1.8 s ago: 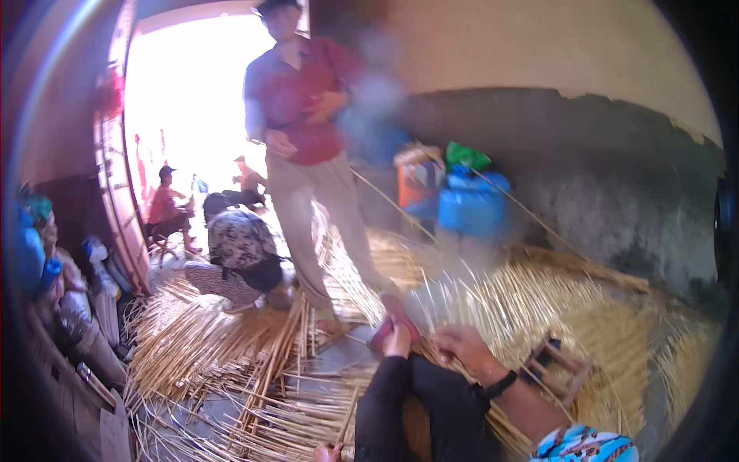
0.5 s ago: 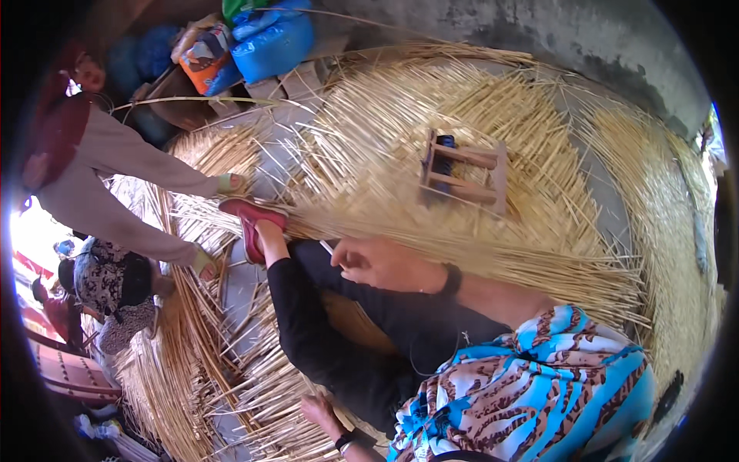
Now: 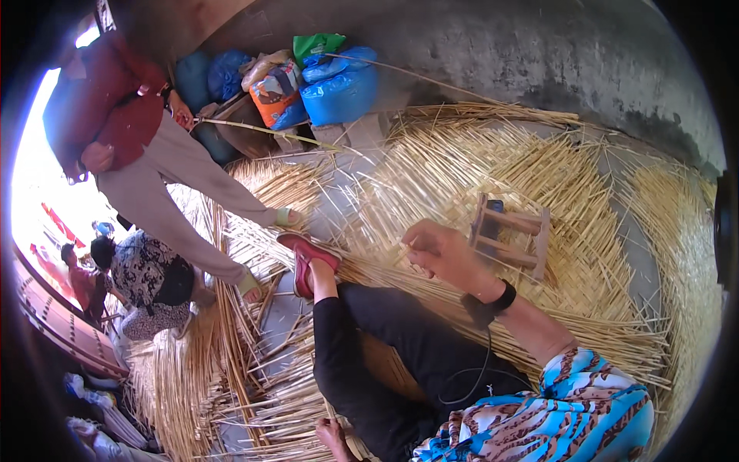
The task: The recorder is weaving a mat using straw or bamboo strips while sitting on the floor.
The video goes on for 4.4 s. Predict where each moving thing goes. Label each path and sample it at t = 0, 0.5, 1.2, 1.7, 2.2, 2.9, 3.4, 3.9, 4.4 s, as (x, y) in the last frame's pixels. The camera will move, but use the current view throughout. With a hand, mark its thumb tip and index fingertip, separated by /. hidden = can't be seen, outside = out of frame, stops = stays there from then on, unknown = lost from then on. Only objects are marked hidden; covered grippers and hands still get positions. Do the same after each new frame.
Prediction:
white cigarette: (403, 244) (404, 200) (393, 312) (546, 293) (510, 332) (469, 363) (490, 401) stops
flat straw strip: hidden (311, 368) (330, 392) (329, 376) (287, 428) (286, 430) (290, 438) (295, 435) (295, 433)
left hand: (333, 415)/(330, 419) (330, 400)/(325, 399) (336, 418)/(330, 419) (341, 410)/(339, 417) (321, 429)/(331, 437) (325, 430)/(334, 436) stops
right hand: (421, 252)/(420, 241) (409, 241)/(406, 212) (383, 346)/(380, 341) (410, 412)/(396, 424) outside outside (312, 447)/(307, 445) (317, 416)/(319, 412) (327, 416)/(325, 412)

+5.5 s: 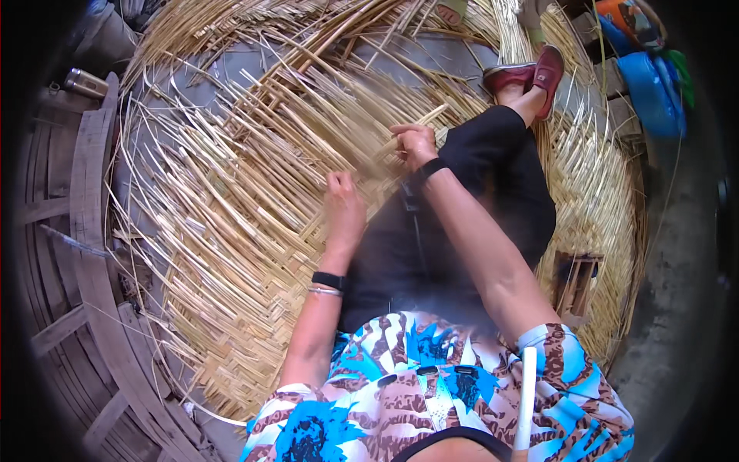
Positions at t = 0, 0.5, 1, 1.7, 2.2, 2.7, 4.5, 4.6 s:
left hand: (356, 190)/(353, 178) (378, 197)/(376, 189) (340, 212)/(327, 203) (325, 214)/(320, 205) (347, 202)/(342, 189) (359, 202)/(360, 214) (384, 194)/(382, 191) (384, 194)/(382, 190)
right hand: (402, 139)/(393, 130) (409, 123)/(407, 115) (415, 119)/(435, 96) (534, 214)/(532, 211) (529, 220)/(546, 207) (552, 268)/(554, 264) unknown

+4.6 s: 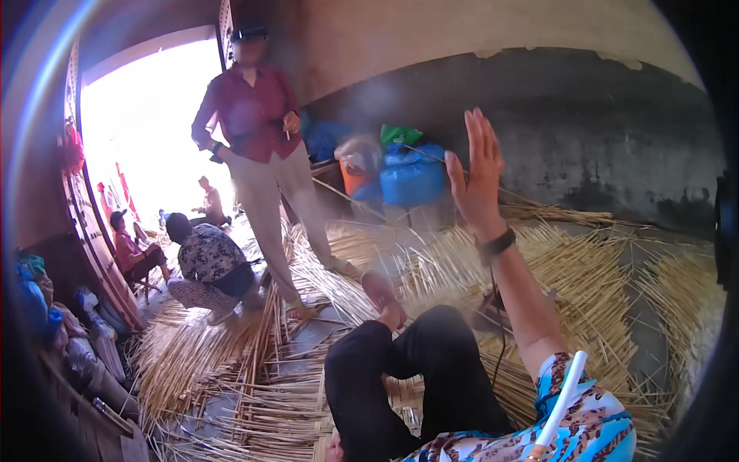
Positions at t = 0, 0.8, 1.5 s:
left hand: (332, 425)/(336, 426) (328, 418)/(330, 418) (305, 433)/(290, 440)
right hand: (450, 162)/(470, 126) (409, 197)/(412, 190) (428, 288)/(430, 280)

